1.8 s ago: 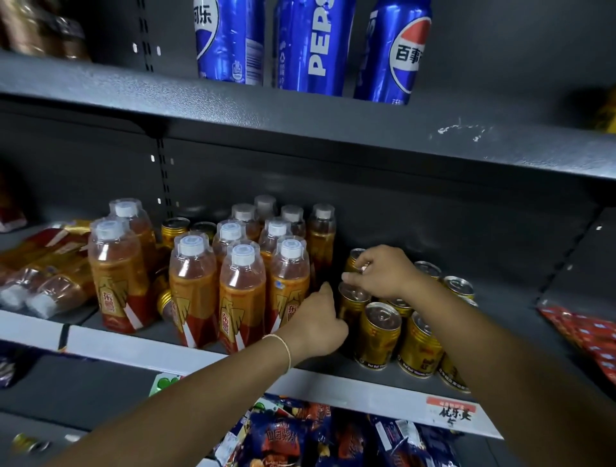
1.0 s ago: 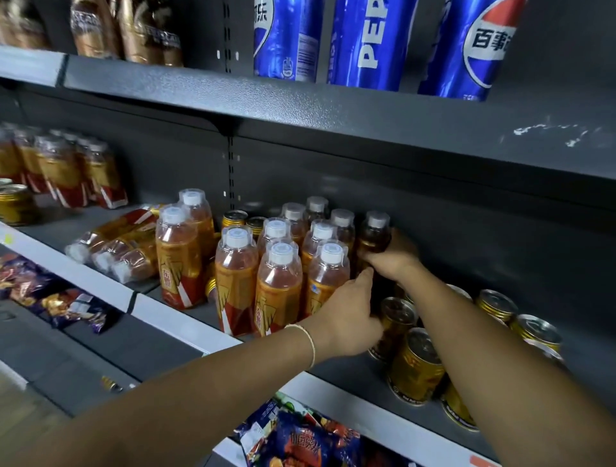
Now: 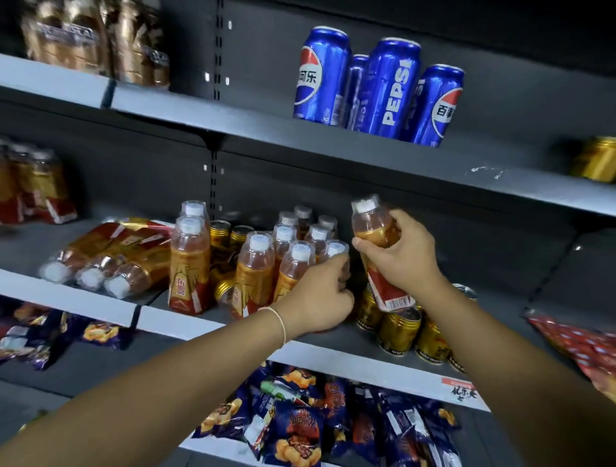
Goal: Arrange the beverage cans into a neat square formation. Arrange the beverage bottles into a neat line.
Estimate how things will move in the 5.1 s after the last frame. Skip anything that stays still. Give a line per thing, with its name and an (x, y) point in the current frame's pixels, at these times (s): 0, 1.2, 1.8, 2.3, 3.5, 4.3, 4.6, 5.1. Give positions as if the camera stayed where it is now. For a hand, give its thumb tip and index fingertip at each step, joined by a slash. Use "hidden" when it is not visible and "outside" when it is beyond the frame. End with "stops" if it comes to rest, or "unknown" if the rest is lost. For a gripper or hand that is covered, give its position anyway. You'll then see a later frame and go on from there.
orange drink bottle with white cap: (382, 254) outside outside outside outside outside stops
left hand: (345, 294)/(353, 263) outside outside outside outside outside outside outside
right hand: (356, 240)/(378, 217) outside outside outside outside outside outside outside

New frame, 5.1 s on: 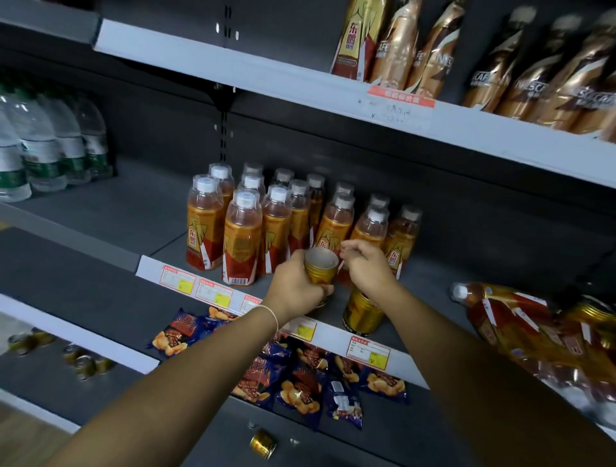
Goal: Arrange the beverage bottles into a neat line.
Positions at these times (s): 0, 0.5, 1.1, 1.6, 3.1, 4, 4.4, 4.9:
short gold can: (321, 273) (415, 272) outside outside outside outside outside hidden
left hand: (332, 287)/(313, 255) (440, 286)/(413, 245) outside outside outside outside outside outside
right hand: (345, 250)/(337, 244) (433, 298)/(426, 291) outside outside outside outside outside outside

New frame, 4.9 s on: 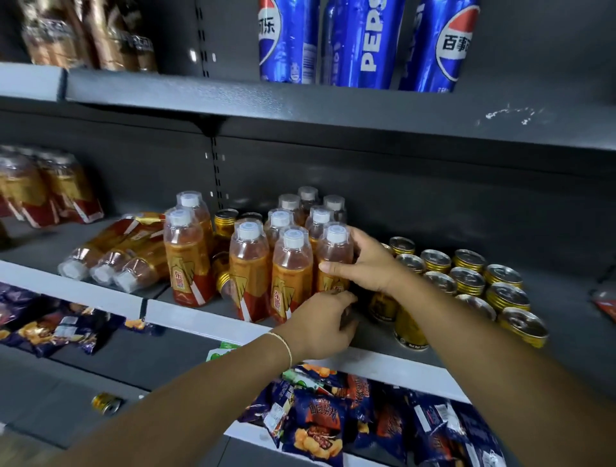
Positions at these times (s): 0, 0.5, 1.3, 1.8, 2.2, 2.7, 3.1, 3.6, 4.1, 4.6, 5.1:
orange drink bottle with white cap: (334, 265) (343, 283) (48, 304) outside outside outside outside outside outside stops
left hand: (352, 317)/(353, 304) (299, 329)/(305, 295) (13, 333)/(18, 274) outside outside outside outside outside outside outside outside
right hand: (319, 267)/(330, 229) (316, 264)/(349, 231) outside/(57, 248) outside outside outside outside outside outside outside outside

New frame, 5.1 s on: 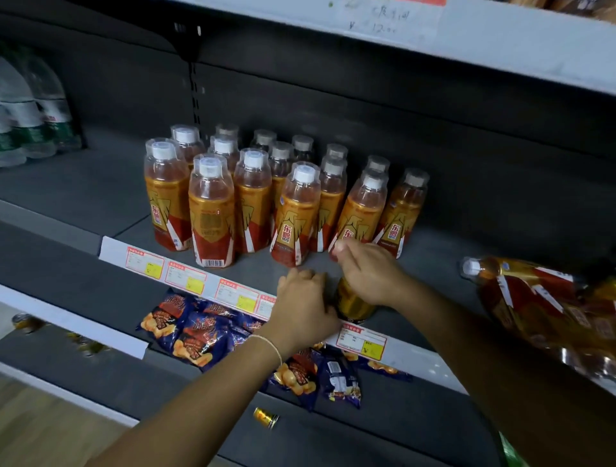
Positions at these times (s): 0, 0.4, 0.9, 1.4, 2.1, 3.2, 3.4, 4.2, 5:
short gold can: (353, 300) (367, 282) (553, 307) outside outside outside outside outside hidden
left hand: (326, 310)/(324, 293) (386, 304)/(358, 269) (580, 322)/(532, 284) outside outside outside outside outside outside
right hand: (337, 242)/(336, 257) (380, 237)/(369, 243) (605, 306)/(582, 277) outside outside outside outside outside outside

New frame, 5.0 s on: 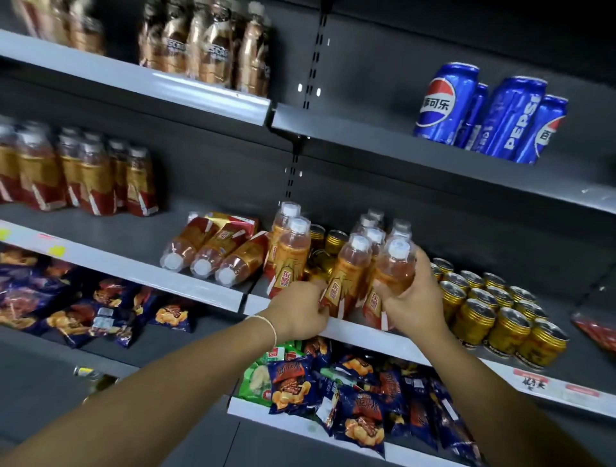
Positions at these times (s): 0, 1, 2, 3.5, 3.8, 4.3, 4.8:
orange drink bottle with white cap: (389, 283) (114, 244) (54, 189) (0, 173) stops
left hand: (324, 304)/(324, 297) (59, 289)/(60, 272) (71, 205)/(44, 196) outside (54, 204)/(54, 199) (206, 199)/(216, 184) (317, 223)/(332, 204)
right hand: (373, 282)/(405, 245) (92, 239)/(118, 191) (21, 172)/(53, 154) (43, 190)/(66, 174) (96, 193)/(119, 179) (225, 193)/(249, 173) (350, 230)/(374, 211)

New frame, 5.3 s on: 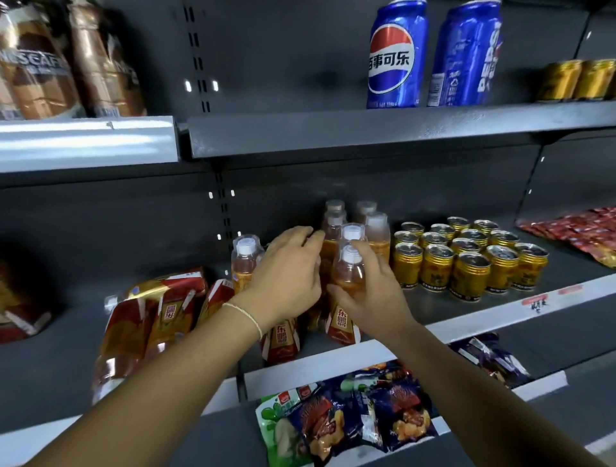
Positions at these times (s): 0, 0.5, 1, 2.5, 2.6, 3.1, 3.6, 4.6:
orange drink bottle with white cap: (346, 294) (349, 296) (299, 263) outside outside outside outside hidden
left hand: (316, 260)/(320, 226) (316, 271)/(323, 230) (284, 272)/(288, 218) outside outside outside outside (250, 248)/(255, 211)
right hand: (329, 287)/(352, 241) (334, 291)/(356, 241) (299, 245)/(321, 172) outside outside outside outside (276, 223)/(290, 205)

